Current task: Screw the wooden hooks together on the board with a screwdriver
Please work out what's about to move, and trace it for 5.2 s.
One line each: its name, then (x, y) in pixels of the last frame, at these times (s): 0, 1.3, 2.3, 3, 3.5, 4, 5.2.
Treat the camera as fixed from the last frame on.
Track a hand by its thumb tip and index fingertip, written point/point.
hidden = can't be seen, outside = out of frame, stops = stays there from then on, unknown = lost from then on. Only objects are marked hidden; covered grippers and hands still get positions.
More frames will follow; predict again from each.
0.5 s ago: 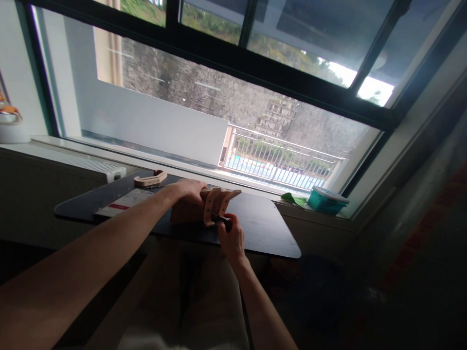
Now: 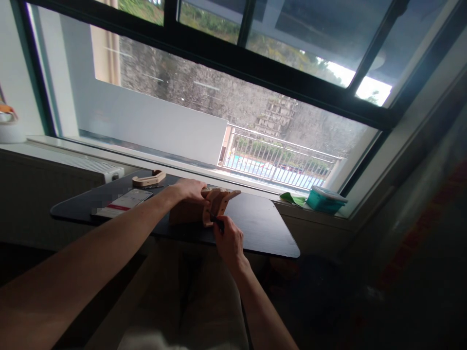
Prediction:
wooden board with two hooks: (198, 211) (198, 210) (195, 206) (197, 211) (204, 205) stops
black and red screwdriver: (219, 224) (218, 221) (223, 200) (202, 183) (208, 181) stops
left hand: (205, 199)/(203, 193) (212, 204)/(203, 194) (201, 195)/(197, 193) (201, 199)/(199, 201) (201, 203)/(202, 203) (206, 195)/(207, 196) (209, 197)/(211, 198)
right hand: (217, 224)/(216, 220) (215, 222)/(214, 218) (220, 200)/(220, 200) (201, 186)/(202, 188) (210, 182)/(209, 185) (211, 181)/(214, 184) (211, 182)/(214, 185)

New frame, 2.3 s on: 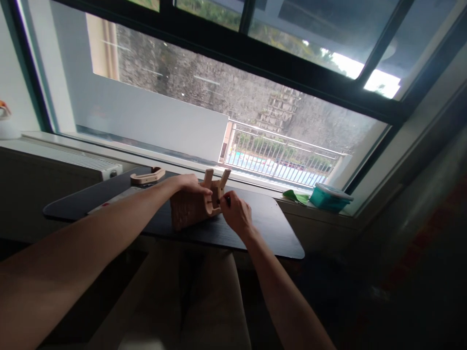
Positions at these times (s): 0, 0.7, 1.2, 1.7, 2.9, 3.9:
wooden board with two hooks: (196, 206) (197, 211) (205, 205) (204, 202) (202, 205) (203, 200)
black and red screwdriver: (225, 200) (203, 182) (209, 180) (212, 180) (211, 182) (238, 170)
left hand: (202, 194)/(198, 192) (202, 198)/(200, 200) (202, 202)/(203, 202) (207, 194)/(208, 195) (210, 197)/(212, 197) (208, 197)/(213, 194)
right hand: (222, 200)/(222, 200) (201, 185)/(203, 187) (211, 181)/(210, 184) (212, 180)/(215, 183) (213, 181)/(216, 184) (231, 172)/(230, 176)

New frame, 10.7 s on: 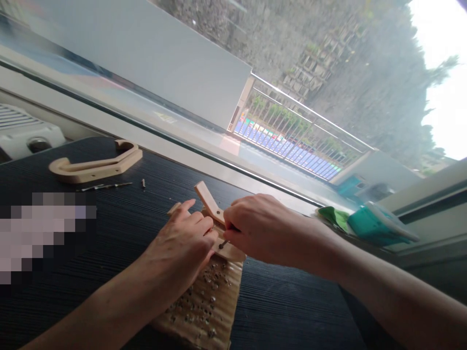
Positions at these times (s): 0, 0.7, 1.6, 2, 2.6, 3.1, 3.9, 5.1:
wooden board with two hooks: (206, 278) (208, 279) (207, 283) (209, 280) (207, 283) (205, 278) (210, 266) (219, 253)
black and red screwdriver: (228, 238) (230, 239) (241, 228) (239, 231) (237, 229) (273, 209) (256, 256) (258, 260)
left hand: (212, 240)/(215, 244) (215, 241)/(217, 245) (217, 243)/(217, 248) (216, 245)/(214, 250) (218, 244)/(215, 248) (216, 233)/(228, 216) (189, 307)/(199, 258) (182, 231)/(180, 237)
right hand: (227, 228)/(236, 238) (235, 230)/(245, 242) (236, 231)/(244, 230) (244, 230)/(249, 236) (248, 231)/(247, 239) (275, 197)/(272, 206) (241, 255)/(239, 253) (252, 254)/(242, 255)

